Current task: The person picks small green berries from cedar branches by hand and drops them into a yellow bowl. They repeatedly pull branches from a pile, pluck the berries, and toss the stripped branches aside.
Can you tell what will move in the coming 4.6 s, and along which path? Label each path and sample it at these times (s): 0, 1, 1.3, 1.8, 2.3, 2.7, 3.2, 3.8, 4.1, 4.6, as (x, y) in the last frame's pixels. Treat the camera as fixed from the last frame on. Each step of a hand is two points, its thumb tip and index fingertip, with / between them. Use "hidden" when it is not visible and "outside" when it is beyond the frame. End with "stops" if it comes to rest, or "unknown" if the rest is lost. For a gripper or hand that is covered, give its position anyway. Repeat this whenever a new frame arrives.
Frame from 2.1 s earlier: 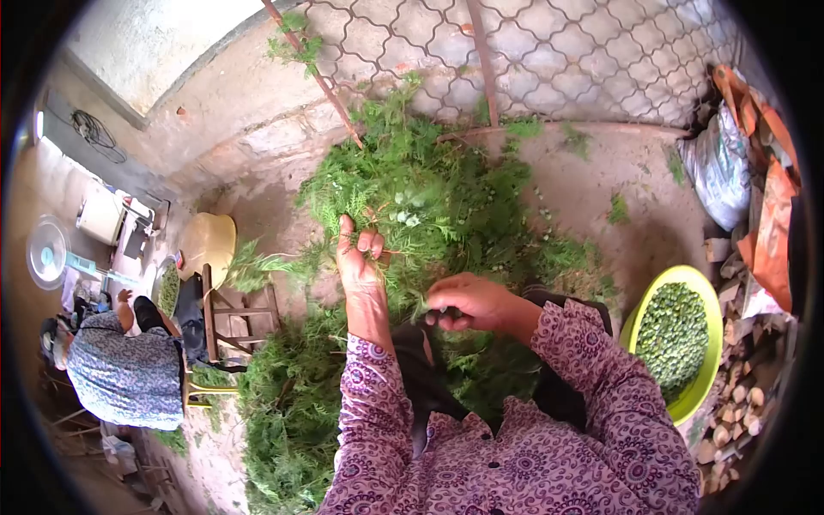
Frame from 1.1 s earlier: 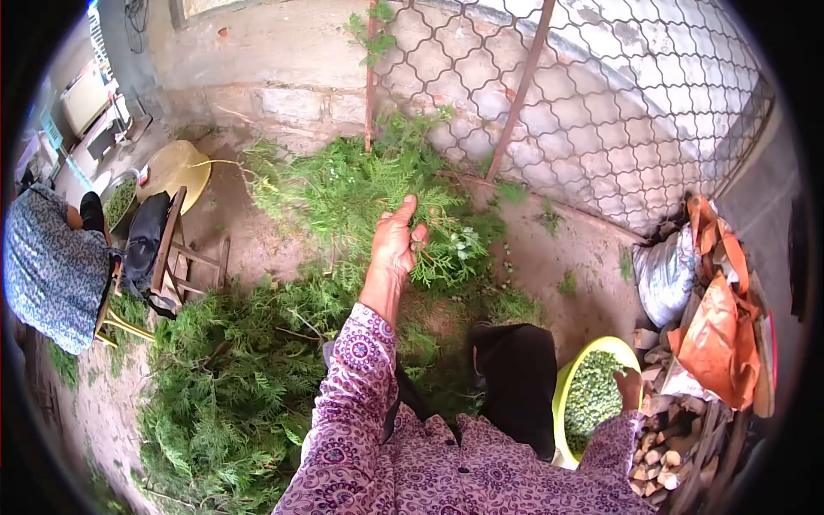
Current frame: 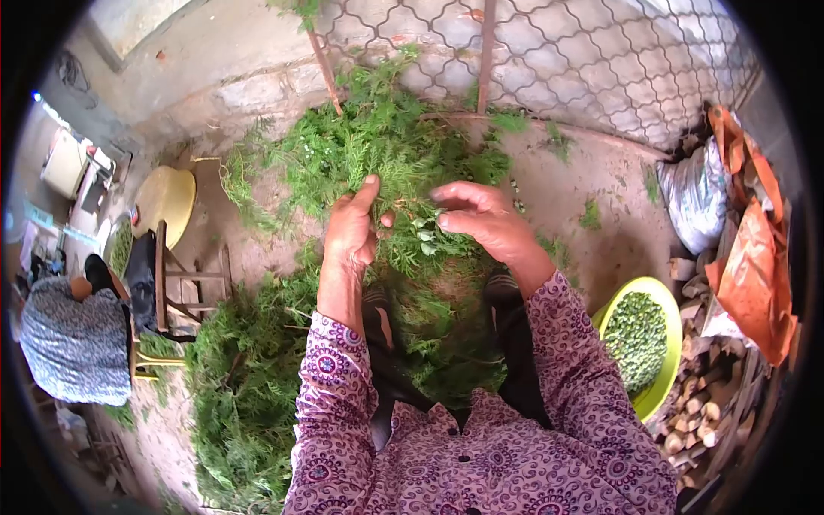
cedar branch with green berries: (380, 200) (507, 241) (505, 226) (441, 190) (449, 189) (426, 187) (430, 180) stops
left hand: (375, 174)/(385, 185) (469, 240)/(475, 225) (479, 248)/(493, 237) (421, 200)/(431, 199) (442, 203)/(434, 205) (415, 191)/(411, 199) (434, 195)/(429, 201) (437, 200)/(428, 206) (438, 201)/(433, 209) (427, 211)/(431, 226)
right hand: (442, 218)/(433, 196) (501, 215)/(490, 208) (498, 206)/(482, 196) (493, 191)/(484, 177) (471, 206)/(478, 200) (503, 175)/(500, 170) (449, 184)/(454, 184) (452, 189)/(450, 189) (456, 192)/(451, 192) (471, 202)/(470, 211)

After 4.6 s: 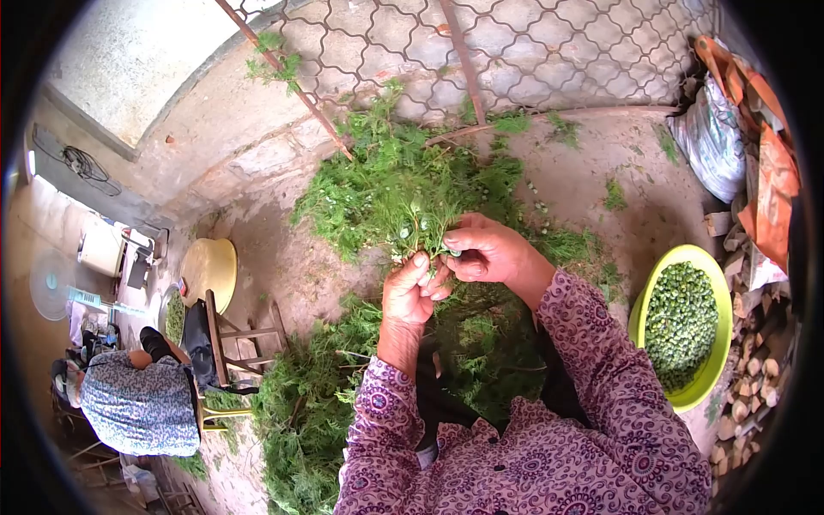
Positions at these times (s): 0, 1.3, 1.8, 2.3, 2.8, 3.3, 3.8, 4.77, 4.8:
cedar branch with green berries: (415, 229) (417, 225) (443, 232) (446, 232) (445, 243) (443, 236) (443, 240) (411, 241) (411, 241)
right hand: (451, 236)/(452, 245) (481, 195)/(477, 190) (457, 228)/(451, 219) (461, 230)/(461, 223) (479, 189)/(475, 194) (458, 216)/(463, 211) (494, 187)/(489, 182) (442, 258)/(442, 255) (443, 256)/(443, 253)

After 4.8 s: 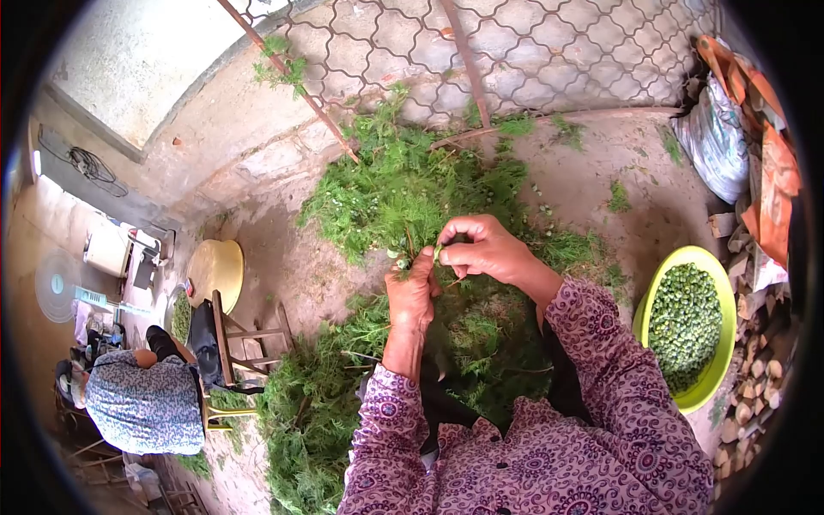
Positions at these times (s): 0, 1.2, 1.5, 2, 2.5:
cedar branch with green berries: (415, 242) (440, 251) (444, 250) (457, 248) (456, 272)
left hand: (429, 248)/(427, 258) (464, 260)/(459, 264) (451, 260)/(450, 276) (456, 263)/(452, 263) (449, 265)/(451, 254)
right hand: (446, 257)/(446, 254) (457, 252)/(456, 239) (484, 208)/(486, 200) (464, 227)/(466, 229) (453, 263)/(459, 244)

